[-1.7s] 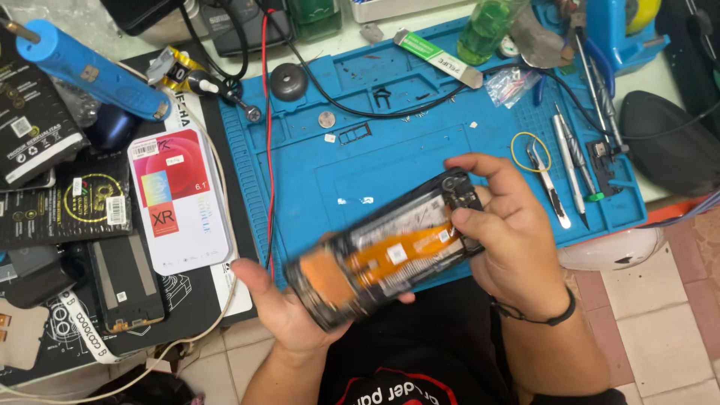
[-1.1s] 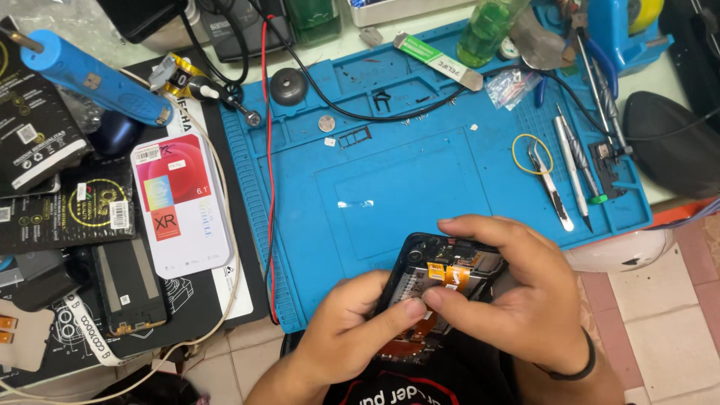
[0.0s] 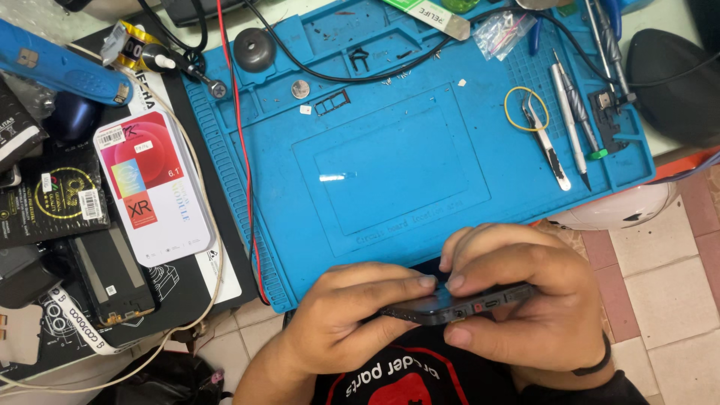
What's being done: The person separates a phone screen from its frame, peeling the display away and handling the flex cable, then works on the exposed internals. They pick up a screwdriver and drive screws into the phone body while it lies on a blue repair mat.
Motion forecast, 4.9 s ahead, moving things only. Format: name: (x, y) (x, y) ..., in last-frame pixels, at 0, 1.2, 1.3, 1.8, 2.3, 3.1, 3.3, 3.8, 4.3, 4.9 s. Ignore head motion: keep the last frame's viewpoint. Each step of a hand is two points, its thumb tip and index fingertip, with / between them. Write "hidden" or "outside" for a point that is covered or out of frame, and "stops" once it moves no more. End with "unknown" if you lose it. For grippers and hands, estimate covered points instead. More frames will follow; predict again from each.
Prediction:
opened black smartphone with orange flex cable: (450, 301) (459, 314) (459, 314) (457, 310) (454, 312) (461, 315) (461, 314) (462, 307) (467, 297) (453, 264)
left hand: (416, 319)/(427, 284) (410, 321)/(436, 296) (412, 320)/(436, 296) (413, 317)/(433, 292) (411, 320)/(430, 292) (412, 315)/(438, 290) (416, 311)/(438, 288) (405, 305)/(437, 283) (429, 310)/(442, 277) (431, 290)/(437, 280)
right hand: (446, 341)/(462, 290) (459, 356)/(478, 315) (459, 354)/(478, 315) (452, 352)/(474, 304) (456, 357)/(473, 315) (475, 352)/(480, 322) (483, 356)/(486, 322) (469, 352)/(482, 315) (471, 330)/(487, 300) (461, 265)/(471, 229)

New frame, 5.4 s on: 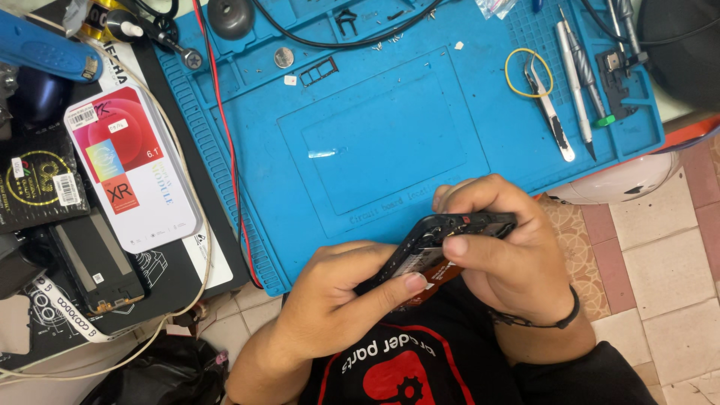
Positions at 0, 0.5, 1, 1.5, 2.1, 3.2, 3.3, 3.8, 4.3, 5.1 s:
opened black smartphone with orange flex cable: (433, 256) (431, 256) (429, 254) (410, 247) (363, 139) (422, 210) (425, 210) (429, 228) (446, 252) (456, 286)
left hand: (417, 284)/(421, 276) (415, 275)/(424, 260) (417, 274)/(421, 266) (255, 217)/(391, 192) (380, 207)/(331, 144) (405, 256)/(396, 192) (407, 257)/(399, 195) (401, 264)/(397, 213) (397, 276)/(395, 237) (391, 284)/(406, 268)
right hand: (448, 244)/(459, 231) (450, 233)/(451, 210) (447, 232)/(454, 215) (481, 177)/(471, 156) (410, 233)/(412, 186) (438, 213)/(434, 174) (440, 216)/(434, 179) (441, 248)/(450, 223) (438, 272)/(449, 246) (460, 279)/(456, 272)

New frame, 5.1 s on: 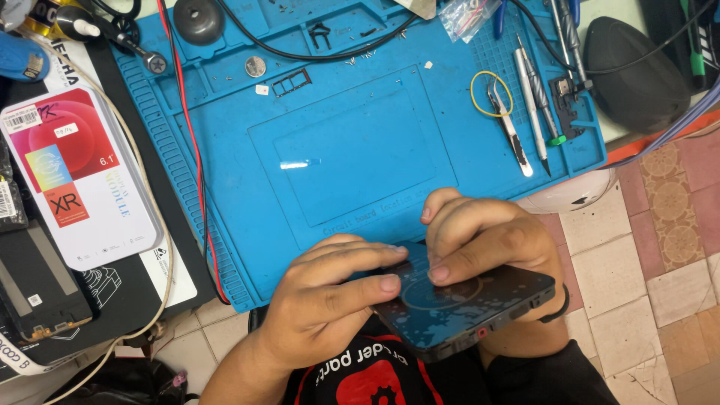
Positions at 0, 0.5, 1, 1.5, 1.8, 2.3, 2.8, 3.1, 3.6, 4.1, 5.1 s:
opened black smartphone with orange flex cable: (450, 295) (447, 283) (442, 263) (434, 253) (432, 254) (451, 281) (461, 301) (464, 306) (461, 288) (434, 257) (418, 247)
left hand: (379, 294)/(398, 277) (385, 297)/(391, 264) (388, 295)/(386, 244) (398, 298)/(396, 241) (398, 301)/(397, 245) (395, 306)/(401, 268) (398, 320)/(411, 290) (400, 319)/(417, 298) (402, 318)/(413, 280) (402, 314)/(406, 251) (388, 297)/(392, 226)
right hand: (456, 287)/(450, 280) (449, 310)/(444, 271) (430, 302)/(440, 252) (415, 286)/(426, 254) (415, 285)/(427, 252) (420, 311)/(426, 270) (456, 310)/(438, 297) (477, 316)/(443, 301) (438, 320)/(438, 282) (435, 274)/(428, 234) (455, 249)/(438, 209)

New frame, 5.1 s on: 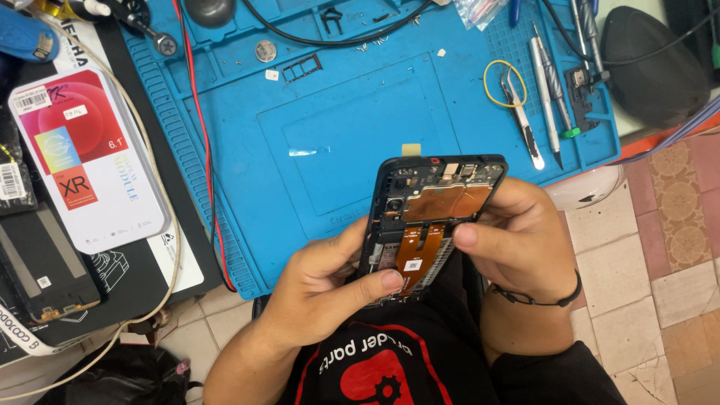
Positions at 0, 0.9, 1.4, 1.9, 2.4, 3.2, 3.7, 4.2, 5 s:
opened black smartphone with orange flex cable: (425, 231) (433, 227) (423, 223) (422, 224) (419, 226) (406, 217) (396, 211) (325, 176) (330, 173)
left hand: (395, 280)/(400, 209) (403, 286)/(401, 216) (396, 274)/(400, 204) (395, 271)/(402, 203) (395, 274)/(400, 203) (381, 260)/(382, 188) (373, 255)/(371, 186) (325, 221)/(299, 157) (342, 227)/(300, 157)
right hand: (463, 233)/(447, 193) (462, 222)/(450, 196) (450, 211)/(436, 173) (436, 220)/(425, 184) (419, 225)/(409, 188) (420, 210)/(401, 178) (414, 193)/(395, 169) (396, 212)/(378, 177) (383, 249)/(375, 202)

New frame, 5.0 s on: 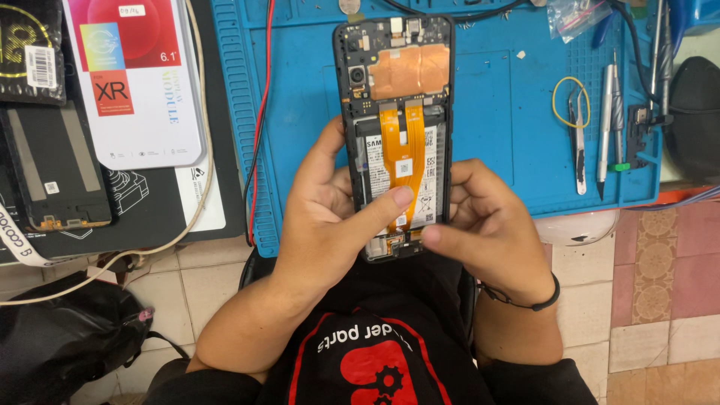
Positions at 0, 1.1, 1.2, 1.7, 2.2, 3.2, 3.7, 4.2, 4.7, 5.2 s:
opened black smartphone with orange flex cable: (397, 137) (391, 173) (383, 167) (390, 160) (398, 144) (395, 144) (389, 144) stops
small black plastic speaker cover: (639, 135) (639, 135) (639, 135) (639, 135) (655, 95) (475, 123) (467, 118) (466, 122) stops
left hand: (403, 194)/(372, 112) (335, 275)/(333, 239) (327, 243)/(320, 208) (373, 205)/(355, 154) (389, 170)/(366, 114) (370, 177)/(350, 116) (367, 175)/(350, 123) (449, 230)/(454, 179) (455, 217)/(469, 159) (470, 240)/(461, 161)
right hand: (428, 230)/(430, 181) (415, 139)/(395, 130) (408, 134)/(392, 121) (532, 131)/(541, 116) (641, 142)/(651, 112) (485, 110)/(483, 92) (465, 107)/(467, 84) (463, 124)/(458, 89) (462, 124)/(465, 88) (472, 108)/(467, 87)

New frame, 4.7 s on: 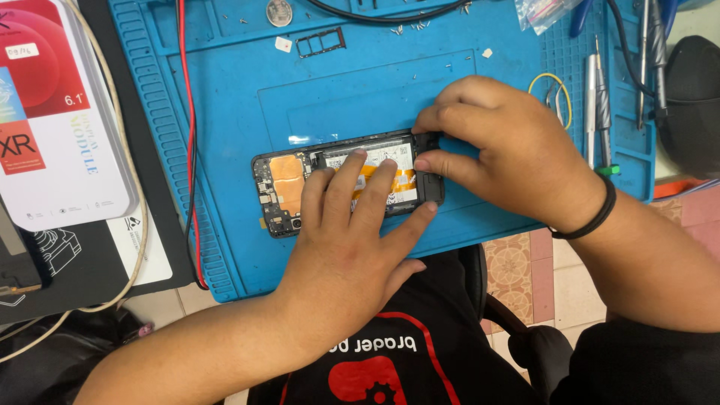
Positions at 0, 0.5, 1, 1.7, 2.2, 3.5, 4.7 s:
opened black smartphone with orange flex cable: (349, 183) (349, 183) (349, 183) (349, 183) (349, 183) (354, 181) (333, 192)
small black plastic speaker cover: (430, 168) (428, 166) (428, 160) (428, 157) (428, 152) (432, 153) hidden
left hand: (422, 271)/(432, 209) (442, 294)/(425, 207) (436, 306)/(421, 211) (435, 299)/(420, 218) (435, 294)/(420, 217) (317, 278)/(252, 204) (303, 277)/(262, 237)
right hand: (422, 166)/(420, 128) (432, 147)/(423, 126) (424, 140)/(429, 127) (428, 135)/(439, 118) (427, 128)/(435, 121) (442, 219)/(441, 159) (331, 265)/(305, 199)

